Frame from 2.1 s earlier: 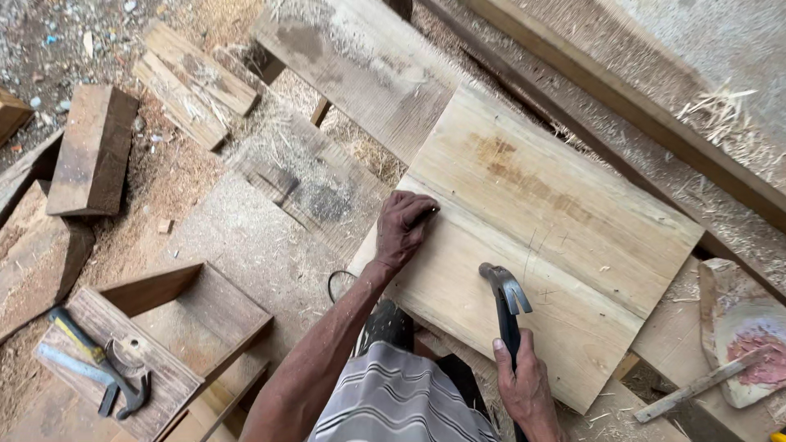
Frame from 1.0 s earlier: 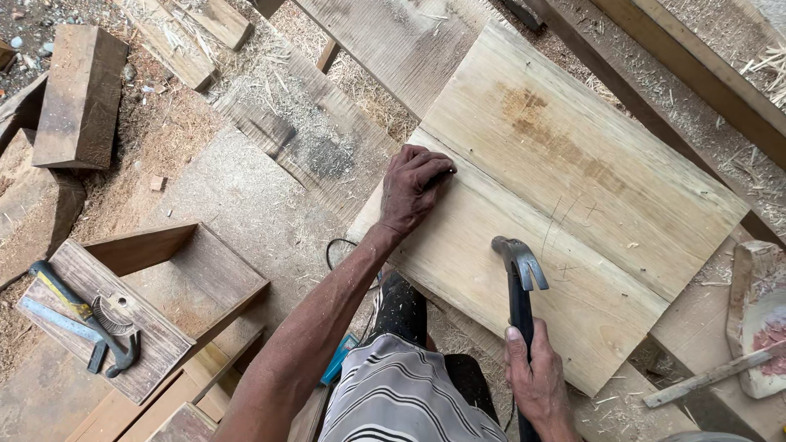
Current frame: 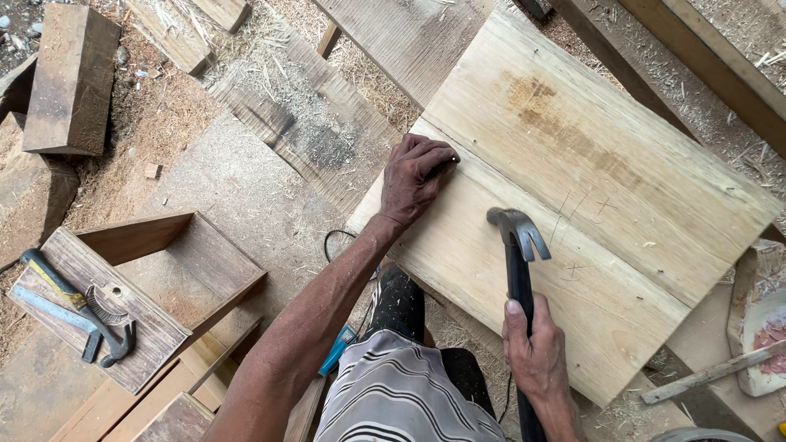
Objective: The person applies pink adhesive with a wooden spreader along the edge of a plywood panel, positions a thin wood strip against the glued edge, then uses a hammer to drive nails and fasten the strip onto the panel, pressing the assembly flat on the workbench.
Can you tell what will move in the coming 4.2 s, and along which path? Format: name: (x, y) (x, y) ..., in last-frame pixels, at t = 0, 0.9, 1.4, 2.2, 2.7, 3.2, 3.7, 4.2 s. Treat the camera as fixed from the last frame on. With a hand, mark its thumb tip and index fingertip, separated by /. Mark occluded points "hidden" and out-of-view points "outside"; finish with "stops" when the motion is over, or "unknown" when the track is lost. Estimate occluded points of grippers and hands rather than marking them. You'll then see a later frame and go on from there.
black-handled claw hammer: (519, 279) (508, 225) (501, 214) (525, 226) (606, 363) (584, 175) (668, 382) (563, 439)
pale wooden panel with two strips: (555, 206) (555, 206) (555, 206) (555, 206) (555, 206) (555, 206) (555, 206) (536, 200)
left hand: (457, 165)/(457, 157) (457, 170)/(458, 159) (429, 167)/(440, 141) (435, 166)/(440, 151) (476, 252)/(493, 196) (488, 227)/(496, 163) (490, 228)/(502, 158) (434, 275)/(499, 254)
right hand: (513, 302)/(506, 309) (505, 249)/(512, 256) (505, 251)/(514, 259) (521, 258)/(528, 256) (573, 373)/(579, 372) (551, 193)/(569, 196) (608, 371)/(623, 366) (530, 441)/(548, 437)

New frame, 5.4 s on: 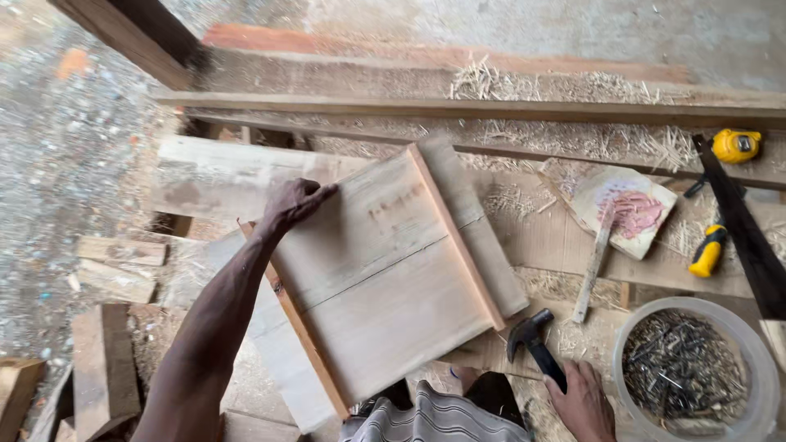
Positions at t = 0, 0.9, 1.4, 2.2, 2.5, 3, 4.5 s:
flat wooden spreader stick: (594, 264) (629, 273) (693, 262) (495, 264) (495, 262) (480, 266) (498, 254)
left hand: (333, 184)/(309, 205) (504, 247)/(506, 222) (541, 218)/(573, 167) (369, 235)/(338, 215) (368, 256)/(340, 239) (373, 257)/(345, 240) (366, 261)/(339, 243)
right hand: (548, 378)/(564, 360) (627, 313)/(635, 296) (690, 290)/(690, 261) (504, 291)/(498, 269) (508, 286)/(499, 268) (502, 286)/(495, 266) (516, 284)/(507, 265)

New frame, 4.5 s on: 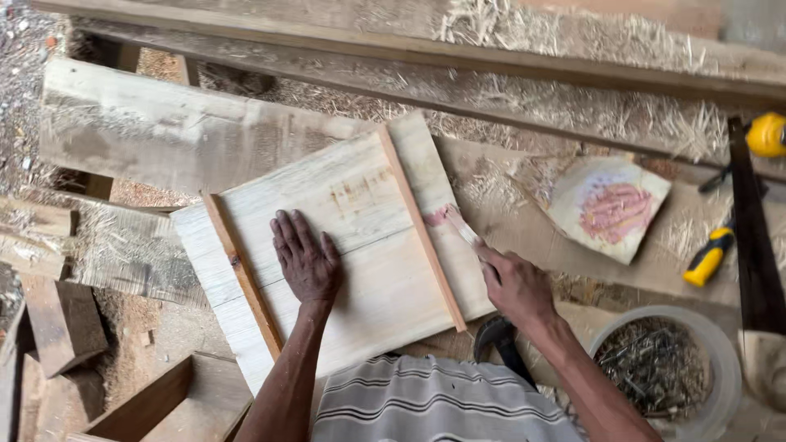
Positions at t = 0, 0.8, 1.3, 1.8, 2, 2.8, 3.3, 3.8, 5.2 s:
flat wooden spreader stick: (476, 246) (489, 249) (482, 260) (497, 223) (523, 208) (510, 226) (472, 245) (459, 271) (457, 272)
right hand: (492, 274)/(485, 249) (497, 271)/(490, 245) (491, 281)/(486, 256) (521, 237)/(499, 226) (519, 215)/(492, 213) (512, 233)/(486, 227) (486, 257)/(474, 242) (458, 283)/(454, 256) (468, 299)/(465, 273)

